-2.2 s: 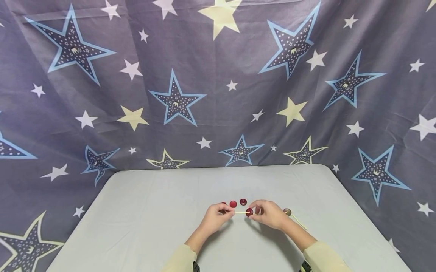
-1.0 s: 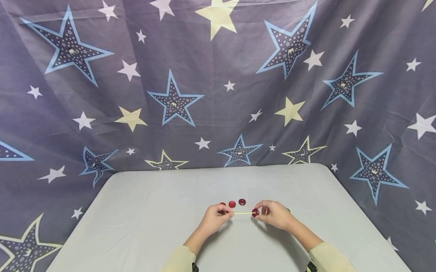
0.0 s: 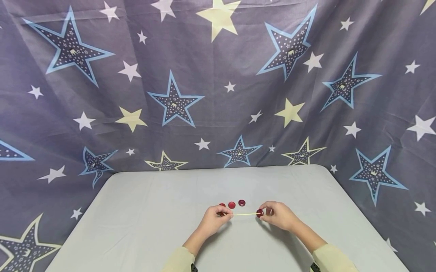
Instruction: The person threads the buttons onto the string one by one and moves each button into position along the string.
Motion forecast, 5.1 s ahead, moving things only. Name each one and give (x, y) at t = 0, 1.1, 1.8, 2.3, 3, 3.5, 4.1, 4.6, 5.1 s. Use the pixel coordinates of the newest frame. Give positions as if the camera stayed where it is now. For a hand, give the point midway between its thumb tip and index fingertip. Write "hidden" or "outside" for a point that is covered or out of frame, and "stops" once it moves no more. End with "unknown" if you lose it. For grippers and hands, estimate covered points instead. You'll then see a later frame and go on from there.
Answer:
dark red button: (260, 213) (266, 214) (269, 214) (271, 214) stops
right hand: (255, 213) (261, 214) (264, 214) (267, 214) (269, 215) (269, 215) (270, 214) (268, 212) (260, 211)

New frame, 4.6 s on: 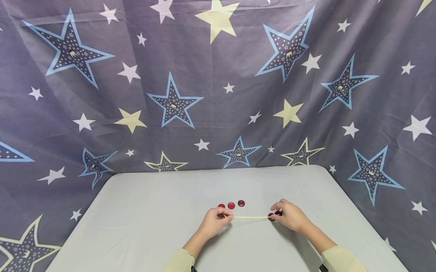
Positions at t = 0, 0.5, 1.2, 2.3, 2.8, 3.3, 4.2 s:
yellow string: (257, 217) (256, 218) (247, 219) (244, 219) (244, 218) (246, 217) (248, 216)
left hand: (228, 216) (229, 216) (229, 217) (230, 217) (230, 217) (227, 215) (211, 212)
right hand: (267, 212) (259, 211) (246, 213) (232, 219) (232, 218) (233, 217) (235, 216)

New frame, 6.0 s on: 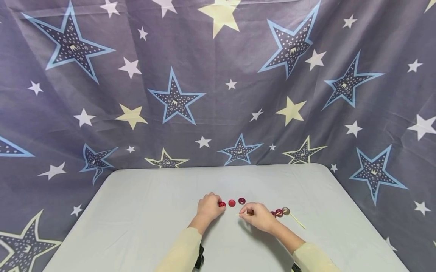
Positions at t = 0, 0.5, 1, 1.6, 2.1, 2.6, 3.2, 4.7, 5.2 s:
bright red button: (222, 205) (220, 204) (221, 204) (222, 206) (222, 206) (224, 205) (227, 206) (231, 207) (232, 208)
left hand: (218, 206) (216, 206) (218, 204) (219, 206) (219, 206) (221, 206) (224, 205) (228, 208) (228, 208)

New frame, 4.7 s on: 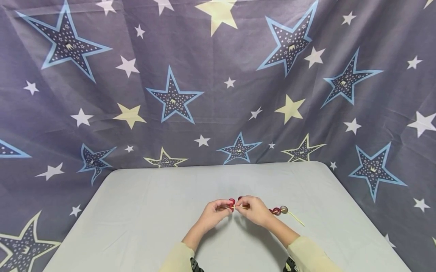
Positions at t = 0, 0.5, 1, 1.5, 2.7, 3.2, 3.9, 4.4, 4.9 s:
yellow string: (245, 208) (245, 208) (245, 208) (244, 208) (243, 209) (242, 209) (242, 210) (242, 210) (233, 209)

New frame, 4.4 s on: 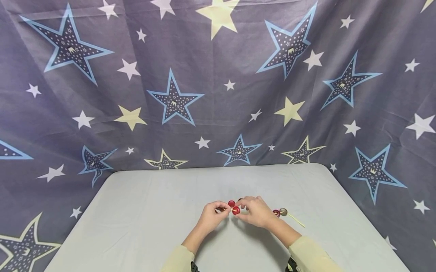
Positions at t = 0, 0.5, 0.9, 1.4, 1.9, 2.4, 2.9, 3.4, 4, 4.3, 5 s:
yellow string: (243, 212) (234, 210) (234, 210) (235, 210) (236, 210) (237, 210) (239, 211) (241, 211) (243, 211) stops
bright red button: (236, 211) (238, 211) (240, 211) (242, 210) (244, 210) (245, 210) (247, 211) (250, 211) (252, 210) stops
right hand: (231, 211) (233, 211) (235, 210) (237, 210) (238, 211) (239, 210) (242, 211) (246, 211) (247, 211) (248, 211) (251, 210)

